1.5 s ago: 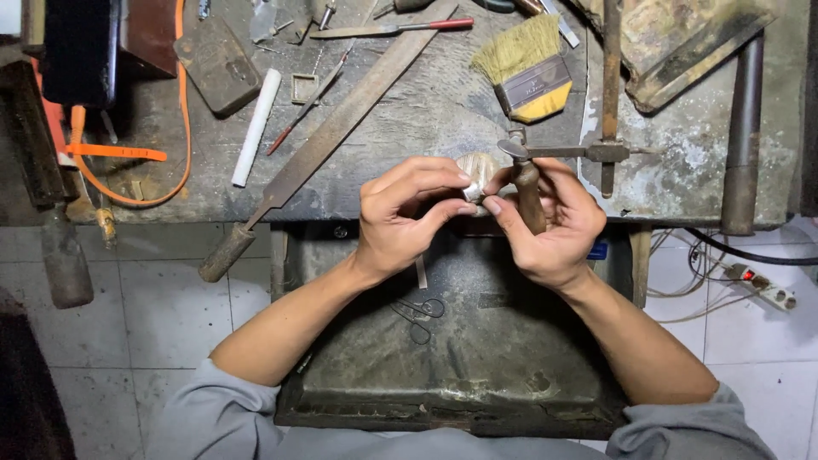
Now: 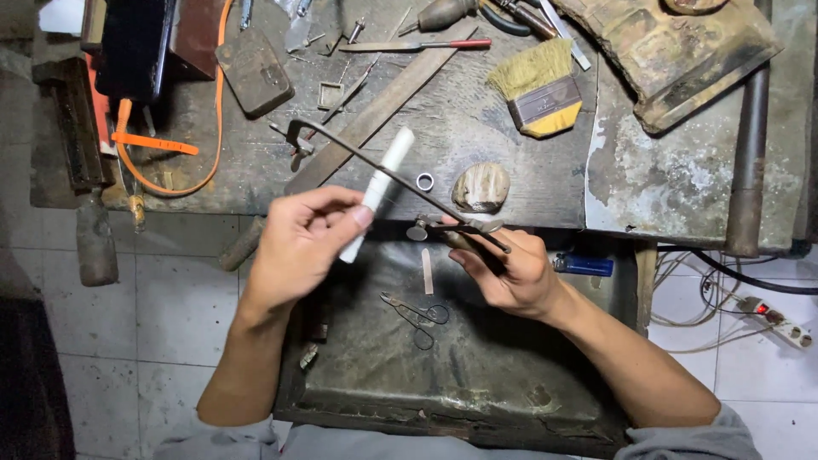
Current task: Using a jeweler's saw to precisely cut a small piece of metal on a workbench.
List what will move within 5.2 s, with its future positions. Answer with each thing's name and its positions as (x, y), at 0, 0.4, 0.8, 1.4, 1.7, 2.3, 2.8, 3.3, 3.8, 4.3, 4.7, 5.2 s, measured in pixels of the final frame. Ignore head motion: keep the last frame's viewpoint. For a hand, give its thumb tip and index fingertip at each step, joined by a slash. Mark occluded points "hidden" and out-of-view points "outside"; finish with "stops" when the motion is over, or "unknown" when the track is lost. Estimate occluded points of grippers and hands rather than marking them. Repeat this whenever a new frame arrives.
jeweler's saw: (403, 183) (397, 189) (409, 182) (611, 211) (557, 217) (499, 210) (499, 212) (495, 213) (494, 214) (496, 230) (498, 230) (490, 204)
small silver ring: (424, 183) (424, 183) (424, 183) (456, 172) (467, 179) (471, 177) (479, 185) stops
white wax stick: (377, 193) (390, 218) (311, 149) (284, 142) stops
left hand: (367, 214)/(371, 203) (380, 233)/(387, 228) (307, 172)/(305, 167) (455, 176)/(457, 165) (471, 184)/(463, 177) (469, 184)/(465, 178) (480, 192)/(467, 188) (470, 186)/(473, 186) (473, 183)/(469, 190) stops
right hand: (456, 249)/(452, 236) (446, 250)/(446, 234) (463, 245)/(460, 224) (548, 325)/(583, 282) (513, 322)/(546, 278) (501, 289)/(512, 266) (500, 289)/(514, 267) (505, 282)/(513, 261) (503, 280)/(513, 259) (531, 310)/(513, 277) (517, 308)/(507, 290) (506, 280)/(506, 244)

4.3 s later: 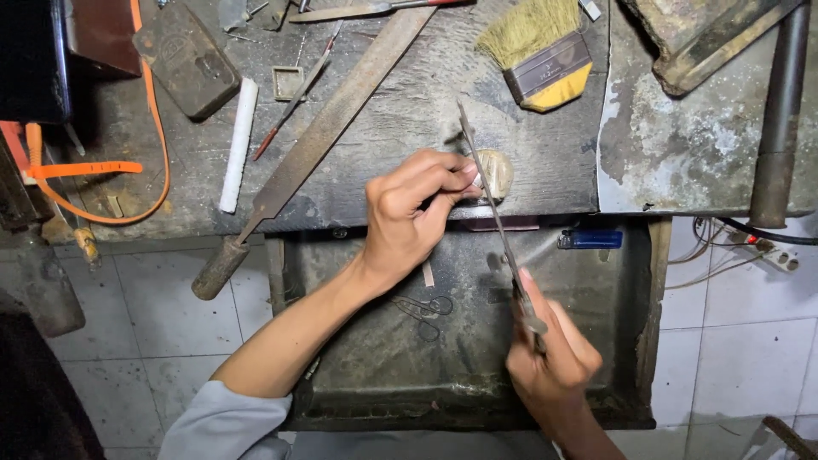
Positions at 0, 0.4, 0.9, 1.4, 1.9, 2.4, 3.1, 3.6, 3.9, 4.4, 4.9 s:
jeweler's saw: (498, 224) (502, 228) (492, 202) (491, 203) (505, 228) (498, 210) (490, 192) (504, 228) (506, 234) (490, 188) (505, 236)
right hand: (542, 308)/(522, 279) (530, 317)/(517, 297) (516, 286)/(513, 249) (514, 294)/(516, 252) (525, 313)/(527, 277) (521, 298)/(521, 266) (512, 277)/(507, 259) (526, 312)/(526, 276) (531, 319)/(520, 302) (512, 272)/(511, 236) (533, 322)/(530, 280)

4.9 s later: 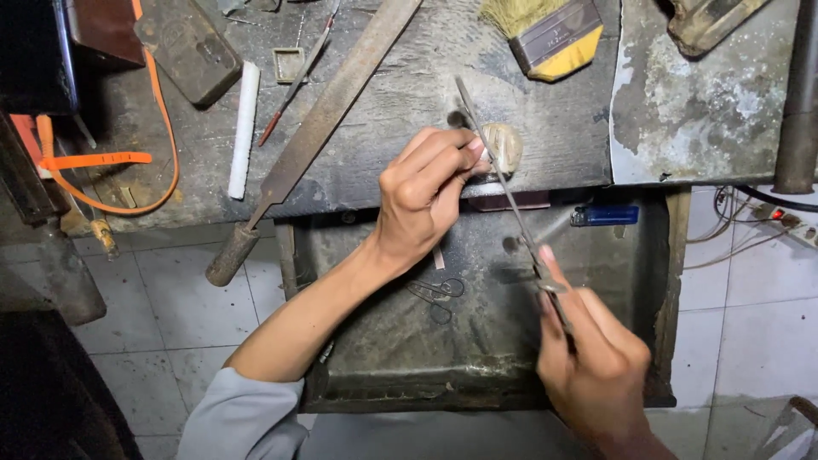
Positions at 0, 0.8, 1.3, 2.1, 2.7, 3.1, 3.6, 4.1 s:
jeweler's saw: (515, 211) (511, 204) (503, 177) (478, 192) (483, 177) (482, 172) (497, 180) (493, 171)
left hand: (477, 154)/(474, 162) (472, 153)/(465, 173) (476, 154)/(474, 156) (478, 154)/(479, 144) (473, 153)/(479, 159) (476, 152)/(481, 153) (480, 155)/(473, 159) (476, 155)/(470, 164)
right hand: (546, 297)/(542, 255) (553, 291)/(544, 256) (545, 259)/(535, 225) (549, 265)/(532, 234) (540, 245)/(525, 212) (544, 244)/(526, 210) (555, 264)/(535, 231) (549, 253)/(529, 219)

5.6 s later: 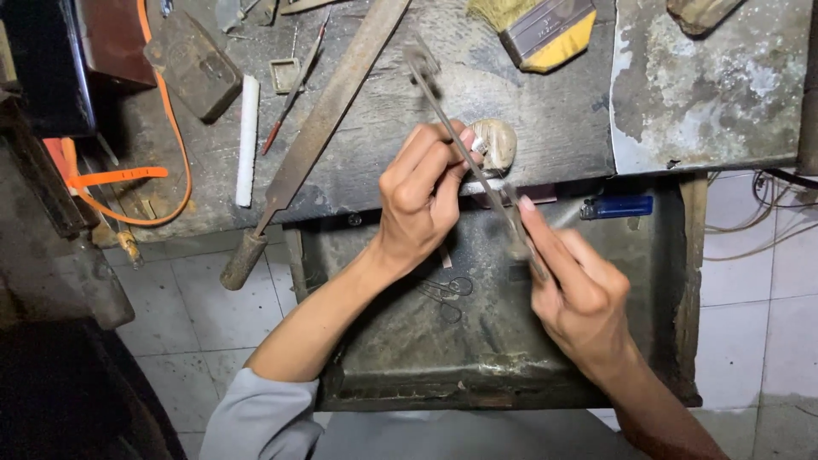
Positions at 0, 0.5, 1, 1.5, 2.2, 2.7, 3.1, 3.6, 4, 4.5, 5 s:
jeweler's saw: (477, 172) (492, 197) (475, 166) (492, 169) (480, 157) (483, 166) (491, 180) (505, 198) (491, 173) (501, 180) (487, 170)
left hand: (463, 151)/(472, 155) (457, 156)/(468, 162) (457, 155)/(461, 164) (470, 155)/(465, 152) (470, 155)/(464, 164) (467, 153)/(463, 168) (470, 154)/(463, 168) (475, 153)/(462, 169) (470, 154)/(462, 170) (476, 155)/(473, 146) (475, 159)/(467, 163)
right hand: (544, 242)/(525, 209) (559, 277)/(547, 242) (536, 238)/(524, 203) (564, 259)/(536, 222) (537, 240)/(515, 208) (533, 242)/(517, 209) (546, 271)/(530, 226) (559, 283)/(540, 243) (544, 260)/(527, 219) (554, 261)/(539, 229) (553, 262)/(525, 220)

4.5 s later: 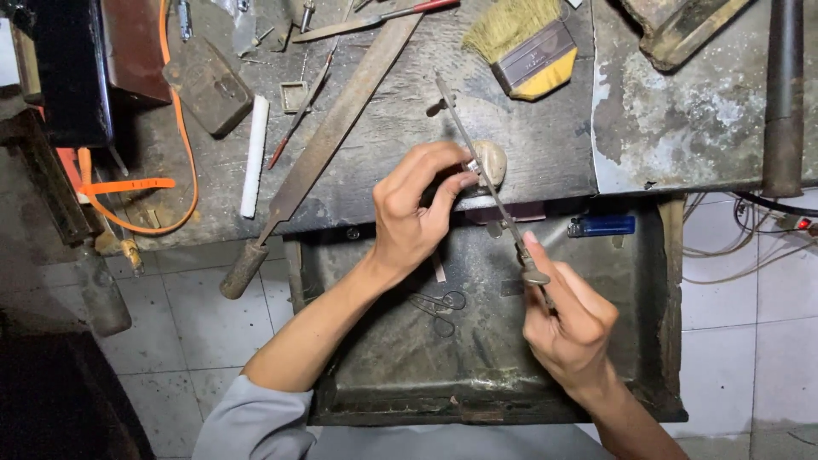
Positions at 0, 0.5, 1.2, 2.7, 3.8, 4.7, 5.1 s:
jeweler's saw: (493, 194) (481, 185) (498, 209) (489, 200) (513, 202) (510, 193) (502, 180)
left hand: (470, 169)/(467, 162) (469, 174)/(461, 177) (470, 172)/(462, 180) (476, 170)/(470, 177) stops
right hand: (544, 273)/(529, 240) (543, 273)/(516, 232) (552, 292)/(533, 249) (504, 280)/(508, 252) (510, 292)/(516, 274) (519, 282)/(519, 255) (508, 269)/(510, 244)

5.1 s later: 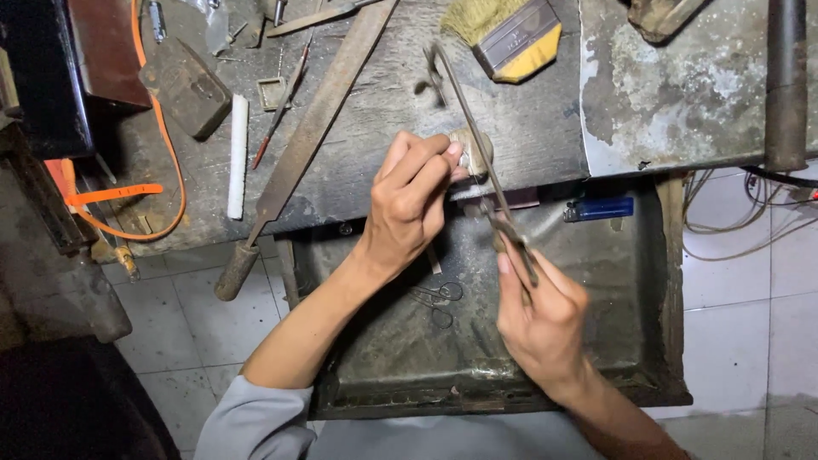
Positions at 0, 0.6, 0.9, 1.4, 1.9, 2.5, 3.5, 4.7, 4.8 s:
jeweler's saw: (489, 169) (512, 205) (505, 164) (494, 159) (514, 195) (514, 205) (522, 114) (497, 129) (497, 129)
small silver ring: (461, 161) (463, 161) (464, 162) (463, 161) (464, 161) (461, 161) (436, 165) (438, 190) (441, 190)
left hand: (460, 163)/(455, 164) (459, 163)/(453, 168) (461, 168)/(457, 155) (455, 162)/(458, 157) (453, 161)/(455, 163) (459, 163)/(457, 160) (443, 178)/(411, 140) (437, 185)/(404, 155) (438, 187)/(407, 157)
right hand: (499, 261)/(500, 235) (522, 290)/(525, 266) (511, 260)/(513, 233) (503, 260)/(506, 229) (522, 290)/(526, 258) (520, 290)/(526, 261) (618, 144)/(627, 112) (447, 204)/(444, 181) (441, 201)/(447, 180)

